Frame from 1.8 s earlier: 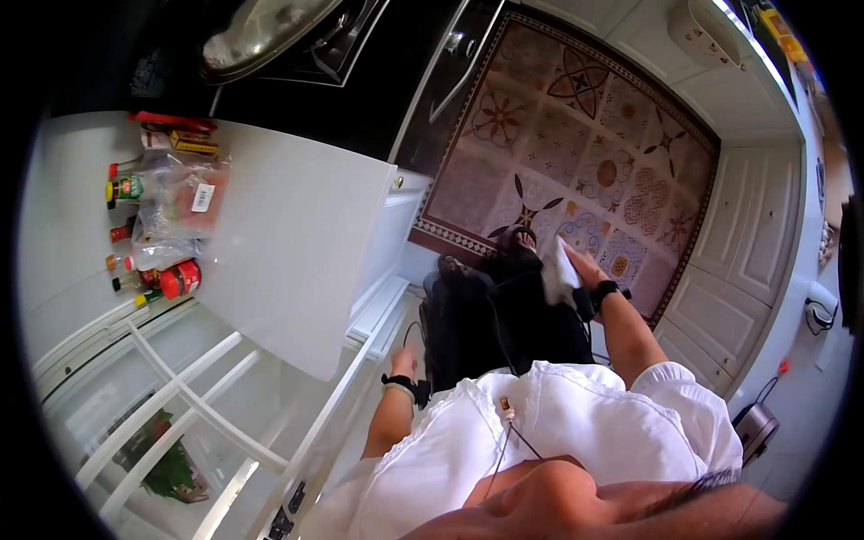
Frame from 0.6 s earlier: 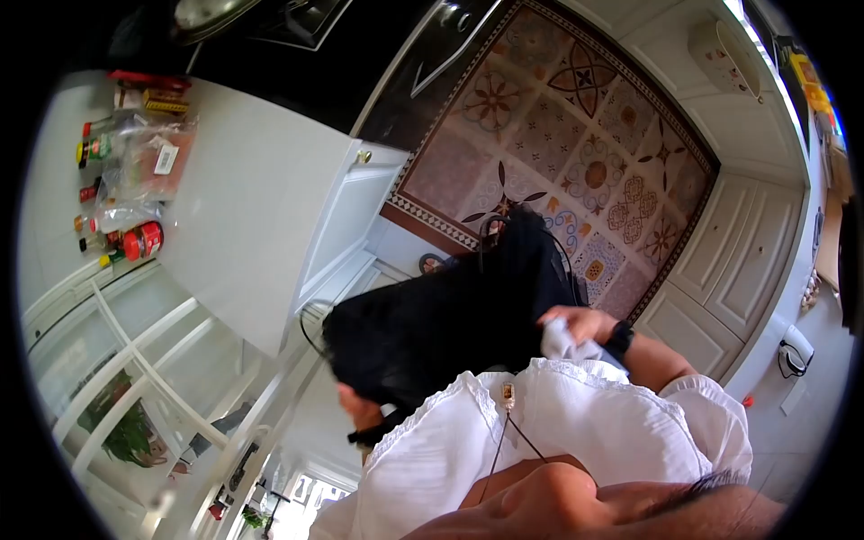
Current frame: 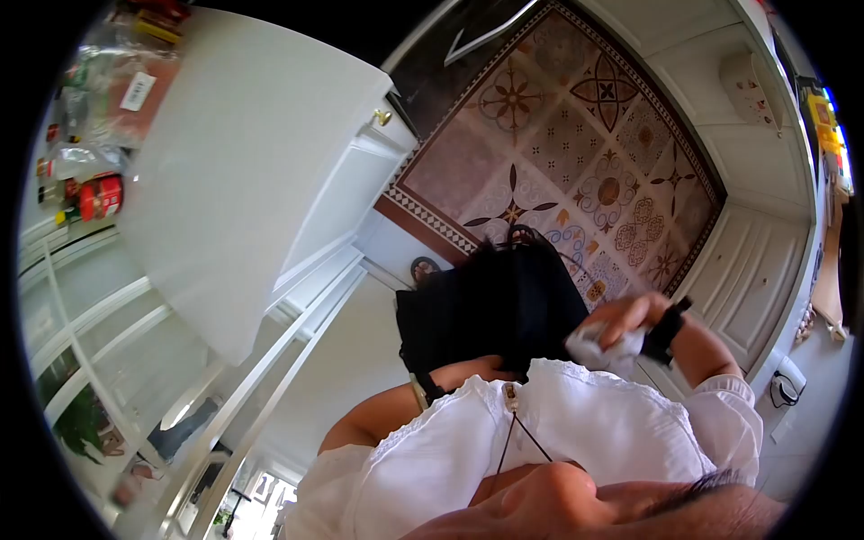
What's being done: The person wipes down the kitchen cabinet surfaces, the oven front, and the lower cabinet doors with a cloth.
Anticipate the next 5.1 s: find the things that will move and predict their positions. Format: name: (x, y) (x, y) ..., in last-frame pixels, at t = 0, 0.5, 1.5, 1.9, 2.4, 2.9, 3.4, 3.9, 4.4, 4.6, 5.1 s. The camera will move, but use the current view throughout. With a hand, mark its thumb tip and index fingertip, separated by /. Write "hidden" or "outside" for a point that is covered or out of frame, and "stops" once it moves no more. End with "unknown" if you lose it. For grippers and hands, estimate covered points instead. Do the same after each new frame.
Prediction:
white cleaning cloth: (603, 350) (510, 177) (394, 198) (350, 178) (293, 269) (357, 224) (314, 218) (368, 154) (393, 177) (369, 217) (323, 265)
left hand: (509, 383)/(511, 375) (500, 322)/(509, 319) (371, 220)/(361, 218) (370, 171)/(363, 169) (309, 251)/(289, 273) (366, 217)/(345, 223) (344, 195)/(305, 216) (387, 155)/(380, 145) (393, 189)/(392, 175) (371, 224)/(368, 212) (338, 259)/(324, 259)
right hand: (605, 351)/(577, 343) (522, 169)/(478, 167) (427, 168)/(422, 165) (391, 159)/(392, 130) (333, 265)/(308, 272) (367, 242)/(347, 244) (358, 191)/(336, 188) (400, 157)/(399, 141) (411, 169)/(407, 166) (385, 201)/(379, 200) (337, 250)/(331, 250)

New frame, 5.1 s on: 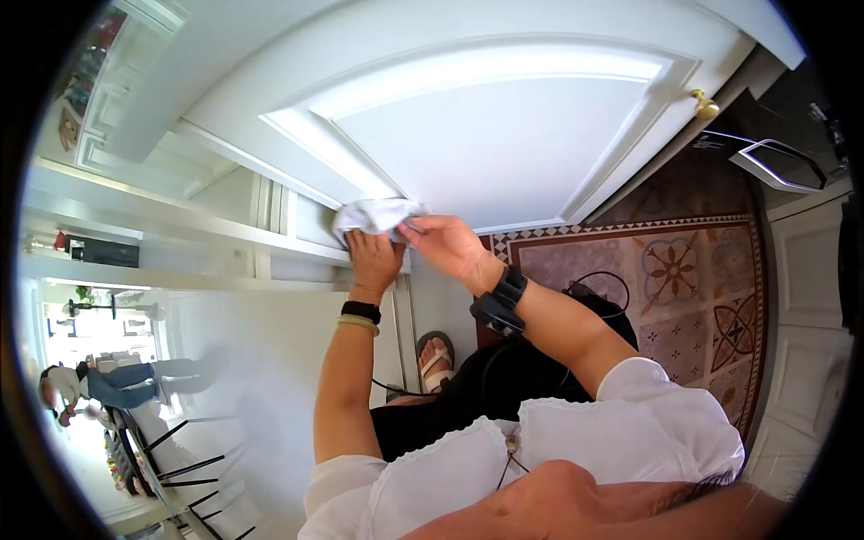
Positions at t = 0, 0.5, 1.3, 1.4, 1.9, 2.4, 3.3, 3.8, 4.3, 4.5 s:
white cleaning cloth: (377, 217) (332, 64) (686, 86) (661, 114) (583, 198) (637, 207) (783, 152) (815, 125) (791, 165) (832, 177)
left hand: (396, 236)/(384, 215) (441, 91)/(346, 45) (671, 147)/(699, 107) (647, 168)/(672, 132) (561, 239)/(583, 216) (713, 216)/(741, 201) unknown
right hand: (415, 218)/(407, 209) (476, 193)/(440, 51) (689, 182)/(748, 142) (674, 190)/(718, 154) (591, 208)/(617, 199) (665, 206)/(656, 190) (797, 152)/(813, 155) unknown

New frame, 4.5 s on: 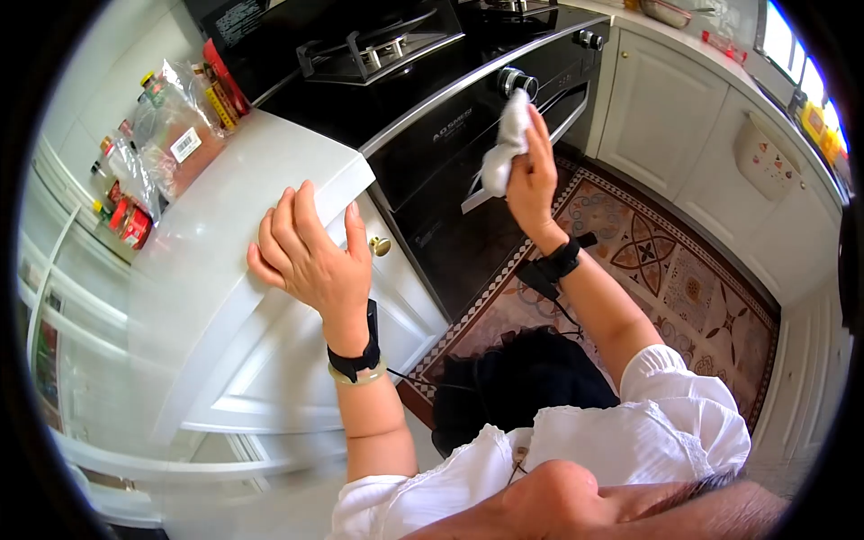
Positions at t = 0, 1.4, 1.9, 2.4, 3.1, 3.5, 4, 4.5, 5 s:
white cleaning cloth: (506, 142) (561, 78) (490, 149) (476, 191) (488, 189) (428, 255) (475, 223) (502, 185) (568, 137)
left hand: (348, 202)/(307, 184) (348, 189)/(309, 178) (347, 190)/(307, 182) (344, 197)/(311, 180) (345, 189)/(310, 180) (346, 193)/(312, 180) (350, 196)/(318, 178) (347, 190)/(320, 177) (343, 184)/(311, 180)
right hand: (519, 147)/(519, 117) (561, 66)/(572, 51) (480, 141)/(513, 117) (475, 202)/(467, 183) (494, 177)/(511, 141) (426, 272)/(414, 243) (480, 217)/(501, 188) (501, 194)/(497, 176) (571, 124)/(574, 115)

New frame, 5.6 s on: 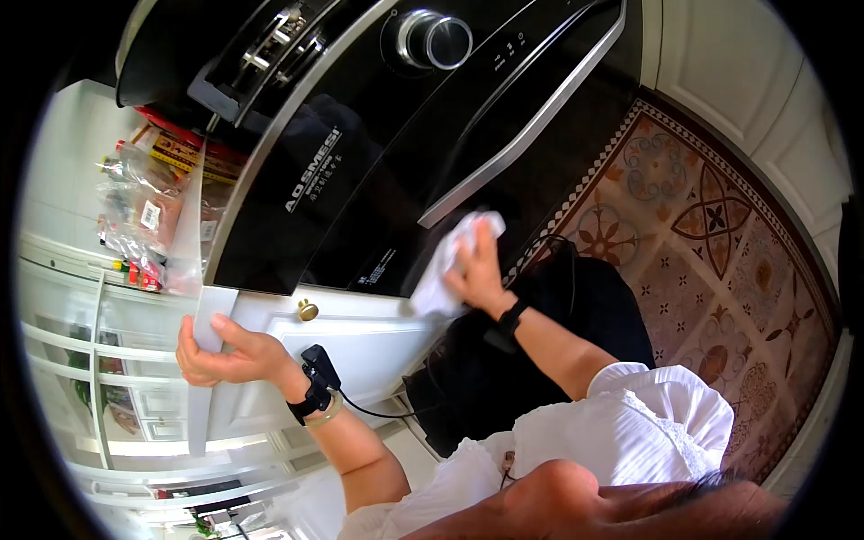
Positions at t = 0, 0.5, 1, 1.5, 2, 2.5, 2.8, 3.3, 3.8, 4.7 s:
white cleaning cloth: (451, 263) (478, 292) (471, 241) (540, 207) (565, 172) (557, 90) (568, 128) hidden hidden (624, 76)
left hand: (211, 314)/(187, 318) (209, 314)/(187, 315) (206, 316)/(184, 317) (206, 318)/(184, 318) (203, 321)/(182, 322) (202, 324)/(183, 325) (195, 323)/(181, 325) unknown
right hand: (453, 266)/(461, 236) (488, 262)/(498, 258) (474, 232)/(496, 203) (545, 187)/(553, 181) (563, 166)/(571, 162) (547, 73)/(558, 59) (562, 106)/(578, 90) unknown

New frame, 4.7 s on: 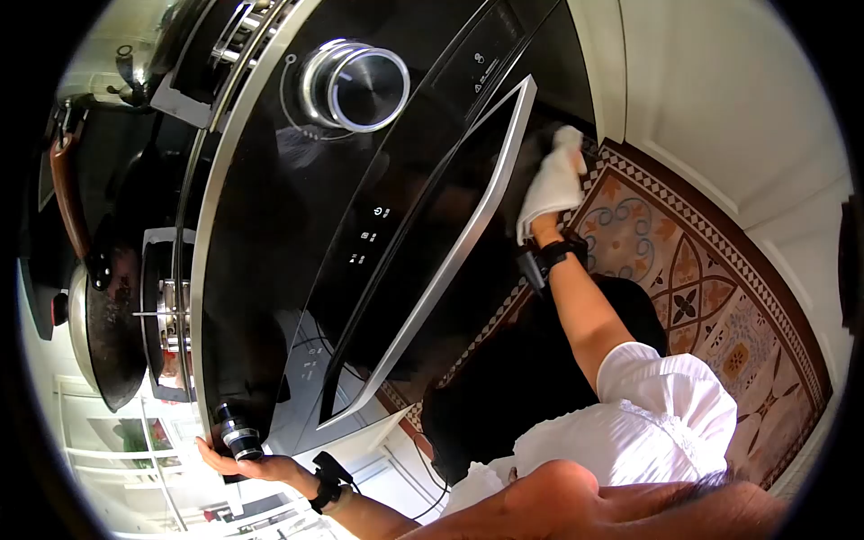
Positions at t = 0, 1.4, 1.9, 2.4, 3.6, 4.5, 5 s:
white cleaning cloth: (555, 182) (340, 372) (241, 335) (401, 190) (510, 246) (487, 278) (457, 12)
left hand: (234, 465)/(195, 441) (236, 463)/(196, 441) (237, 465)/(197, 442) (235, 463)/(197, 443) (280, 418)/(187, 378) unknown
right hand: (527, 174)/(541, 160) (338, 383)/(311, 379) (274, 325)/(219, 344) (427, 177)/(382, 163) (523, 213)/(485, 135) (480, 259)/(394, 224) (483, 2)/outside

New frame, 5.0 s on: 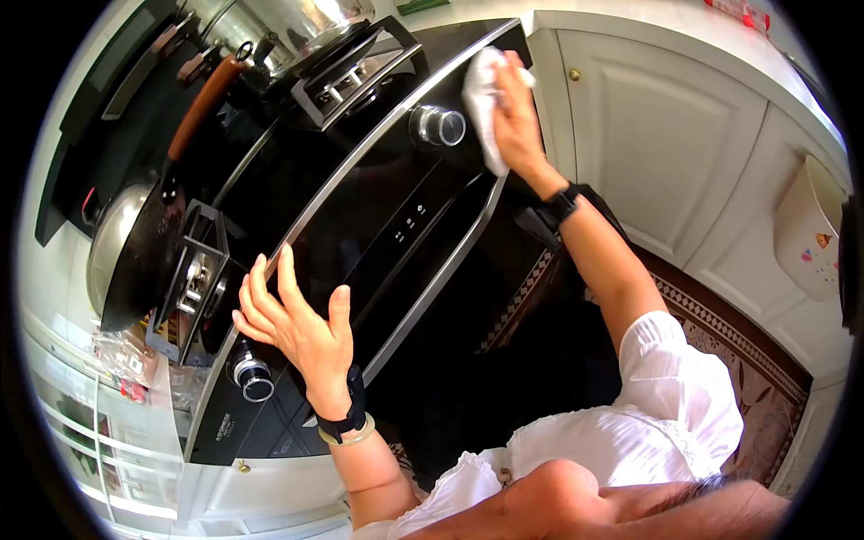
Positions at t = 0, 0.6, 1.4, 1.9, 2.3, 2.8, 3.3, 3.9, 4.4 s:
white cleaning cloth: (487, 105) (485, 151) (509, 184) (516, 275) (532, 267) (504, 282) (593, 191) (637, 208) (576, 47)
left hand: (347, 282)/(284, 249) (359, 266)/(282, 243) (359, 261)/(287, 240) (361, 263)/(285, 242) (361, 261)/(290, 238) (354, 255)/(288, 237) (348, 254)/(292, 238) (599, 185)/(597, 181) (574, 66)/(573, 43)
right hand: (497, 102)/(501, 62) (482, 128)/(495, 104) (510, 178)/(518, 150) (517, 248)/(527, 235) (533, 246)/(547, 239) (528, 234)/(533, 223) (607, 178)/(590, 162) (651, 188)/(636, 176) (592, 85)/(587, 62)

